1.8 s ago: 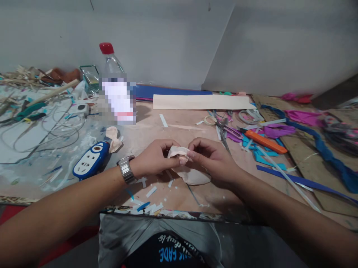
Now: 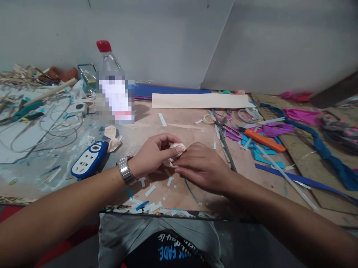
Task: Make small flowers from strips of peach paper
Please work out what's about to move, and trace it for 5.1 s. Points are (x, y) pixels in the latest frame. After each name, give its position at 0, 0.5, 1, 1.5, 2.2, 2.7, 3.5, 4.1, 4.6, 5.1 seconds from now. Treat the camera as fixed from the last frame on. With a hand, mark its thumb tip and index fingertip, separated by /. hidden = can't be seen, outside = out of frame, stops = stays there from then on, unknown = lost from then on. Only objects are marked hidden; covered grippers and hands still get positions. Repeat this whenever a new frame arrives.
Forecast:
partly rolled peach paper flower: (178, 150) (175, 144) (178, 148) (179, 149) (175, 143) (177, 148) (178, 148) (178, 149) (180, 149) (181, 151)
left hand: (186, 148)/(181, 146) (180, 141)/(176, 140) (187, 149)/(180, 144) (187, 154)/(183, 144) (180, 142)/(176, 140) (184, 147)/(178, 143) (183, 145)/(177, 145) (184, 146)/(178, 145) (184, 145)/(177, 145) (184, 147)/(179, 147)
right hand: (177, 170)/(174, 168) (188, 150)/(183, 148) (175, 166)/(179, 155) (179, 159)/(181, 161) (182, 155)/(183, 152) (182, 155)/(183, 153) (185, 156)/(185, 158) (185, 155)/(187, 156) (186, 153)/(183, 153) (189, 151)/(183, 151)

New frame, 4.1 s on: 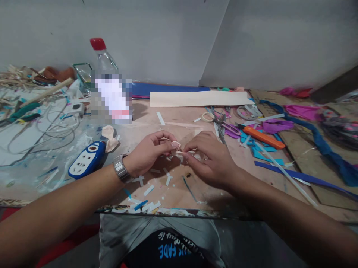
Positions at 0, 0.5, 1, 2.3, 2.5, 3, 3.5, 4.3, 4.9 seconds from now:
partly rolled peach paper flower: (176, 147) (177, 147) (179, 150) (183, 151) (184, 151) (183, 151) (181, 155) (180, 153) (182, 151)
left hand: (182, 144)/(176, 143) (181, 144)/(175, 144) (181, 145)/(177, 146) (184, 150)/(180, 142) (182, 150)/(179, 140) (184, 151)/(181, 142) (185, 159)/(185, 143) (187, 156)/(185, 142) (186, 154)/(183, 142)
right hand: (183, 154)/(185, 155) (184, 151)/(181, 151) (187, 150)/(181, 150) (182, 157)/(177, 144) (182, 160)/(178, 147) (181, 158)/(178, 148) (182, 161)/(175, 151) (180, 161)/(177, 150) (180, 156)/(182, 150)

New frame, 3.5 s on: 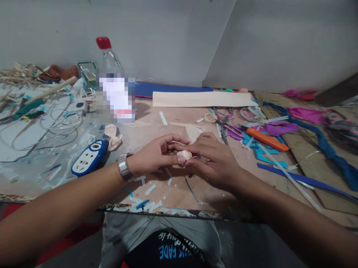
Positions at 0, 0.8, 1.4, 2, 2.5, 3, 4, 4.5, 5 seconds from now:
partly rolled peach paper flower: (184, 156) (183, 153) (185, 151) (189, 151) (191, 155) (191, 157) (194, 166) (194, 166) (192, 168)
left hand: (188, 160)/(188, 144) (190, 156)/(188, 143) (189, 154)/(186, 142) (187, 151)/(184, 150) (188, 157)/(191, 152) (189, 160)/(193, 153) (189, 167)/(201, 163) (189, 169)/(202, 163) (193, 173)/(197, 168)
right hand: (184, 162)/(178, 152) (183, 161)/(180, 150) (182, 157)/(185, 150) (183, 159)/(192, 153) (180, 167)/(194, 156) (178, 167)/(195, 158) (176, 182)/(182, 143) (176, 181)/(178, 139) (175, 175)/(175, 139)

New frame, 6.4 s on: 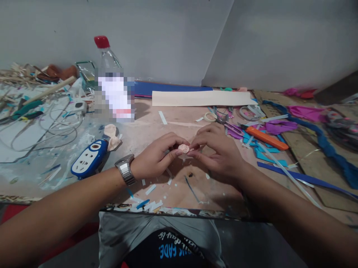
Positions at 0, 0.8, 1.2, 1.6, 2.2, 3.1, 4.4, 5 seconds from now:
left hand: (185, 151)/(191, 148) (185, 150)/(191, 144) (186, 151)/(187, 147) (186, 149)/(187, 147) (184, 149)/(186, 149) (186, 154)/(192, 133) (189, 154)/(186, 136) (190, 155)/(183, 139)
right hand: (186, 152)/(191, 149) (188, 150)/(191, 150) (187, 150)/(192, 150) (186, 150)/(191, 150) (184, 151)/(188, 148) (183, 162)/(178, 146) (185, 152)/(183, 142) (181, 155)/(176, 145)

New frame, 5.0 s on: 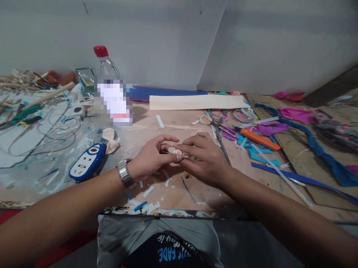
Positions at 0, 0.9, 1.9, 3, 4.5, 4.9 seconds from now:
partly rolled peach paper flower: (176, 153) (175, 150) (177, 159) (177, 169) (175, 179) (177, 175)
left hand: (185, 156)/(179, 142) (181, 152)/(177, 140) (182, 161)/(182, 146) (183, 172)/(183, 156) (184, 182)/(191, 160) (182, 178)/(191, 157)
right hand: (177, 157)/(172, 148) (184, 153)/(176, 146) (183, 157)/(174, 156) (179, 165)/(176, 164) (177, 176)/(164, 173) (179, 168)/(170, 168)

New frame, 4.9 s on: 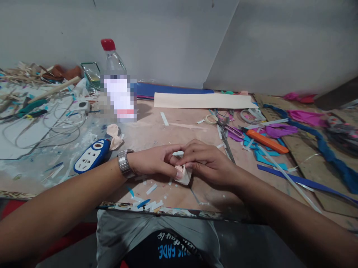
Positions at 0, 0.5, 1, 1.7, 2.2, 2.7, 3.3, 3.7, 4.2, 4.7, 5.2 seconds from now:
partly rolled peach paper flower: (182, 174) (181, 179) (182, 168) (181, 172) (185, 149) (187, 147) (188, 150) (182, 150) (182, 149) (183, 152) (183, 152)
left hand: (187, 177)/(196, 156) (190, 184)/(195, 163) (189, 172)/(193, 154) (190, 162)/(192, 157) (190, 157)/(185, 137) (186, 150)/(184, 143) (190, 156)/(191, 149) (185, 149)/(184, 146) (185, 148)/(185, 148) (189, 153)/(190, 146) (186, 155)/(187, 150)
right hand: (184, 167)/(175, 167) (181, 174)/(171, 175) (185, 170)/(183, 167) (188, 175)/(178, 169) (190, 152)/(184, 149) (188, 151)/(191, 147) (184, 156)/(192, 152) (184, 157)/(189, 153) (188, 152)/(190, 154) (186, 151)/(189, 151) (184, 152)/(185, 148)

